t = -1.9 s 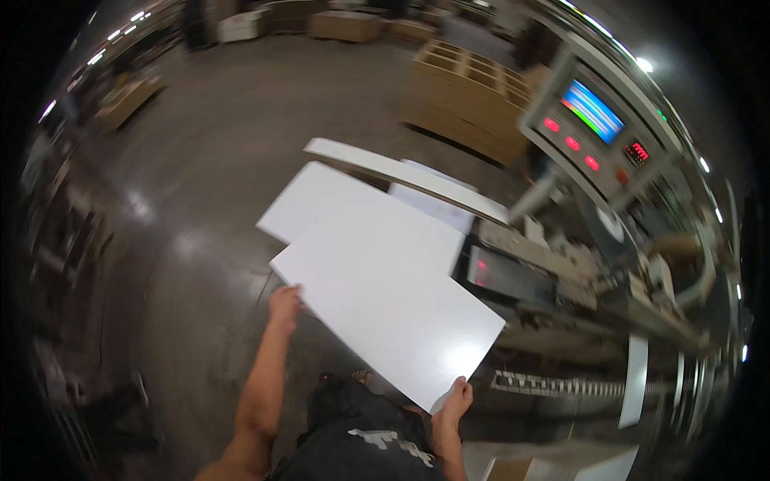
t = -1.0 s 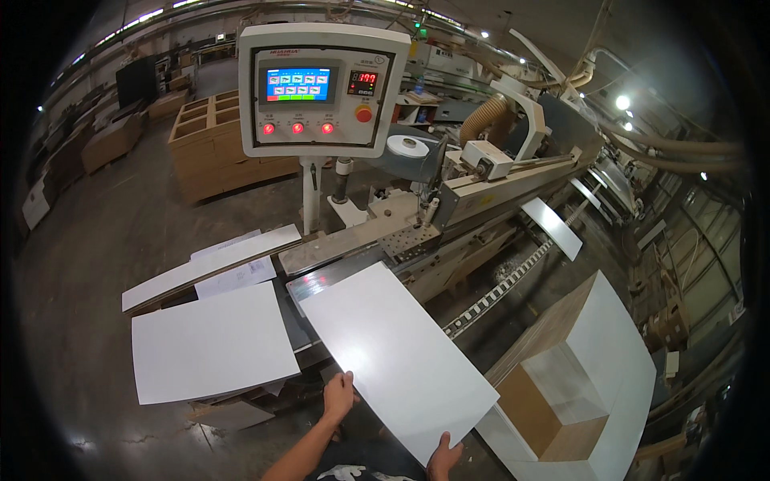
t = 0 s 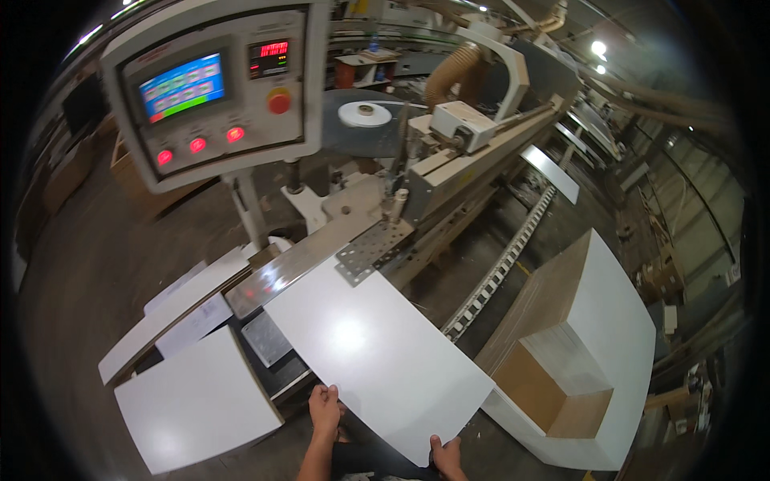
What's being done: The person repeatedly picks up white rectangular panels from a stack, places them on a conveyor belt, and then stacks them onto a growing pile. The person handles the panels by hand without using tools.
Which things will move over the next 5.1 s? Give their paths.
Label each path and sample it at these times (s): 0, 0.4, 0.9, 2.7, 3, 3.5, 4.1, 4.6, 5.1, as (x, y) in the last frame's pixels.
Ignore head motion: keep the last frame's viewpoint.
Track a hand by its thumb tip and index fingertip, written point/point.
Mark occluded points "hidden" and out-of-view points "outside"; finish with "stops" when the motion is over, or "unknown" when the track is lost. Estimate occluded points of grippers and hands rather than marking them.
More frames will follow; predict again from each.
white rectangular panel: (375, 355) (426, 322) (461, 303) (565, 182) stops
white rectangular panel: (195, 403) (195, 403) (195, 403) outside outside (361, 462) (341, 424) (372, 359) (451, 308)
left hand: (333, 386)/(333, 393) (362, 353)/(361, 360) (391, 313)/(392, 322) outside (218, 478)/(220, 472) (310, 407)/(312, 406) (314, 394)/(317, 395) (333, 386)/(337, 389) (377, 342)/(377, 347)
right hand: (432, 437)/(447, 435) (454, 403)/(470, 408) (470, 361)/(481, 367) (336, 432)/(337, 429) (423, 428)/(415, 432) (462, 448)/(454, 445) (421, 442)/(425, 439) (440, 433)/(449, 435) (475, 385)/(479, 382)

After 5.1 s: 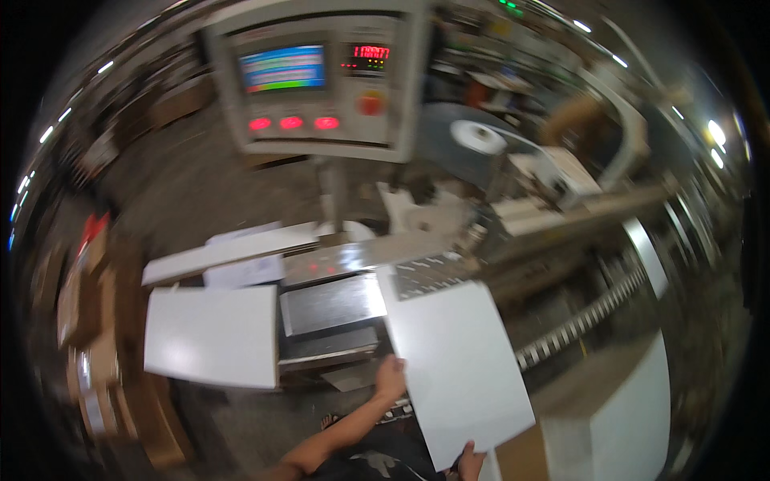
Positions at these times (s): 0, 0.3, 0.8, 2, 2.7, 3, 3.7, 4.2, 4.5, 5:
white rectangular panel: (457, 367) (487, 354) (647, 262) stops
white rectangular panel: (211, 335) (211, 335) (214, 334) (233, 382) (302, 411) (321, 425) (335, 394) (354, 379) (400, 371) (493, 374)
left hand: (403, 360)/(401, 364) (435, 347)/(433, 349) (285, 378)/(260, 380) (261, 426)/(268, 429) (236, 361)/(242, 363) (300, 361)/(304, 369) (328, 379)/(328, 380) (337, 377)/(336, 380) (360, 372)/(358, 374) (412, 352)/(410, 351)
right hand: (469, 441)/(476, 440) (498, 421)/(491, 427) (522, 409)/(517, 409) (315, 404)/(317, 404) (427, 468)/(434, 464) outside (397, 461)/(409, 458) (407, 463)/(420, 463) (430, 456)/(440, 457) (477, 426)/(485, 430)

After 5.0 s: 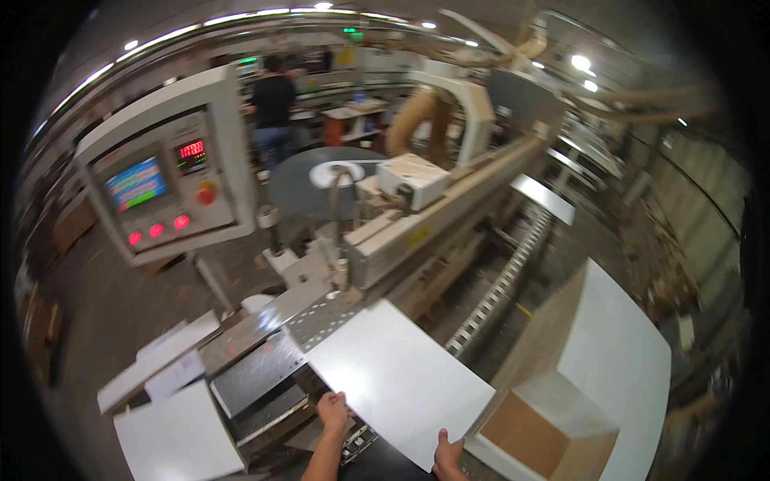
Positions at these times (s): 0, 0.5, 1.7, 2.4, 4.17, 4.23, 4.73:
white rectangular panel: (399, 382) (438, 350) (544, 212) stops
white rectangular panel: (177, 439) (177, 439) (195, 456) (243, 468) (325, 414) (332, 411) (395, 379)
left hand: (344, 393)/(343, 393) (293, 425)/(285, 429) outside outside (295, 429)/(296, 431) (300, 427)/(300, 428) (332, 400)/(328, 404)
right hand: (444, 431)/(455, 429) (474, 402)/(468, 403) (282, 463)/(284, 465) (403, 473)/(405, 466) (402, 480)/outside (405, 479)/outside (432, 446)/(448, 452)

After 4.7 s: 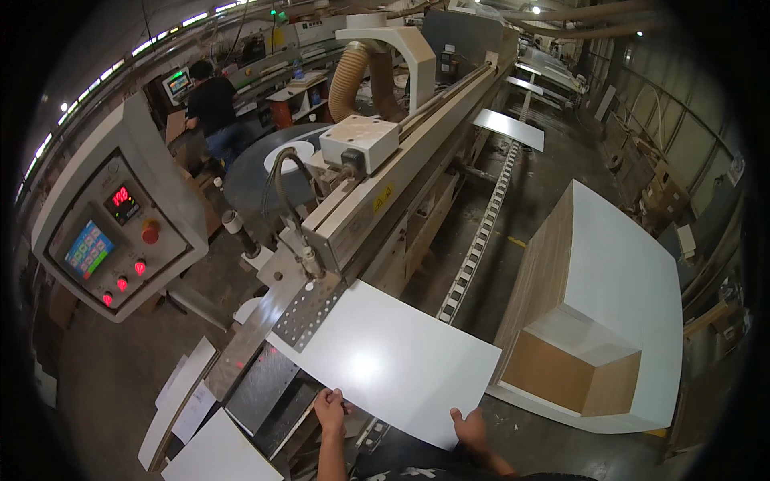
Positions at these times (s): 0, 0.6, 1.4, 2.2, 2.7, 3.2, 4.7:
white rectangular panel: (387, 361) (428, 306) (514, 132) stops
white rectangular panel: (219, 457) (219, 457) (231, 464) (296, 471) (356, 437) (337, 418) (432, 342)
left hand: (339, 390)/(337, 395) (330, 383)/(326, 381) outside outside (282, 448)/(290, 446) (314, 444)/(315, 440) (341, 359)/(346, 364)
right hand: (452, 409)/(471, 410) (480, 356)/(479, 359) (363, 437)/(364, 439) (395, 459)/(391, 463) (462, 468)/(458, 464) (416, 472)/(424, 461) (450, 382)/(466, 386)

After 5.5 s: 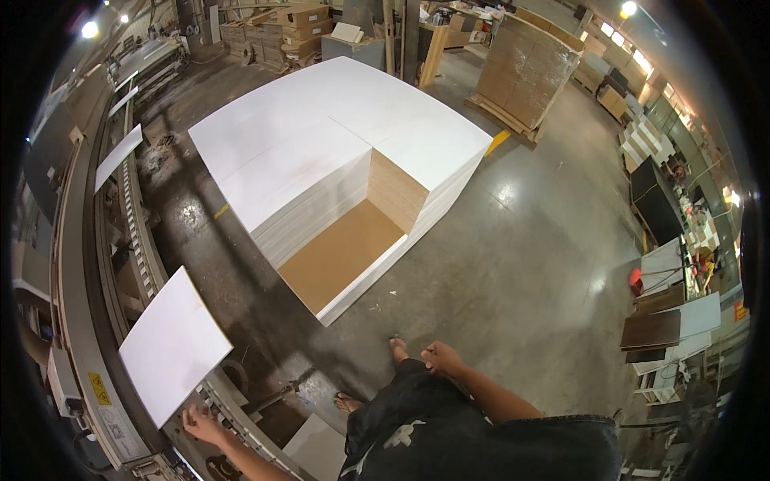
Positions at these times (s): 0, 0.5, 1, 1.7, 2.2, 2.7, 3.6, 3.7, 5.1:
stack of white panels: (427, 162) (427, 162) (427, 162) (422, 174) (434, 183) (443, 185) (417, 212) (415, 217) (402, 260)
white rectangular panel: (431, 142) (431, 142) (431, 142) (420, 158) (432, 164) (446, 165) (420, 190) (417, 194) (393, 247)
left hand: (193, 406)/(190, 407) (331, 334)/(327, 334) (363, 248)/(362, 250) (396, 233)/(397, 236) (412, 249)/(416, 244) (417, 252)/(421, 245) (385, 279)/(394, 279) (388, 288)/(396, 288) (417, 292)/(417, 303)
right hand: (421, 351)/(424, 355) (445, 250)/(443, 254) (472, 189)/(477, 201) (483, 148)/(475, 160) (492, 145)/(486, 156) (492, 132)/(487, 143) (490, 159)/(485, 169) (488, 159)/(482, 170) (450, 166)/(451, 179)

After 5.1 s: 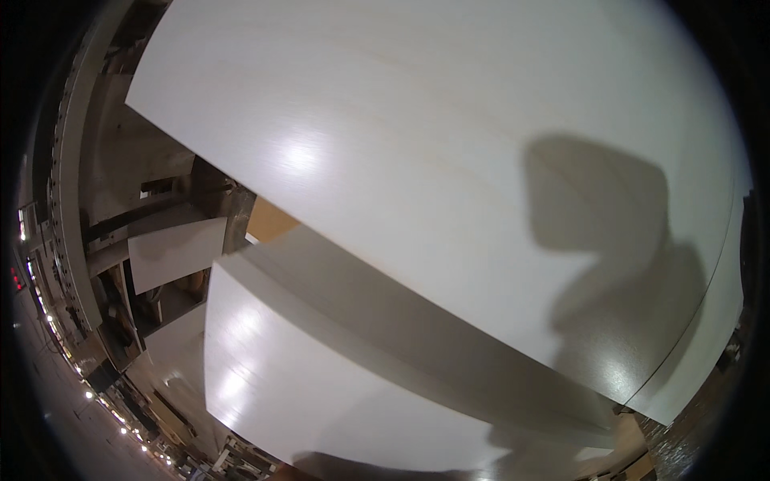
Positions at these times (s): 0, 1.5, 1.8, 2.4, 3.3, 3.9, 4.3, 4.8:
stack of white panels: (373, 379) (324, 285) stops
white rectangular panel: (355, 403) (267, 326) (208, 356) (111, 310) (91, 281) (88, 240) (79, 200) (80, 142)
left hand: (304, 415)/(300, 403) (175, 312)/(164, 295) (149, 343)/(145, 333) (103, 323)/(109, 322) (87, 283)/(91, 284) (77, 241)/(82, 241) (70, 206)/(79, 210) (60, 189)/(63, 189)
right hand: (579, 413)/(563, 402) (424, 416)/(474, 421) (353, 436)/(377, 432) (183, 378)/(204, 375) (130, 361)/(144, 359) (109, 315)/(130, 317) (95, 285)/(116, 286) (160, 382)/(177, 381)

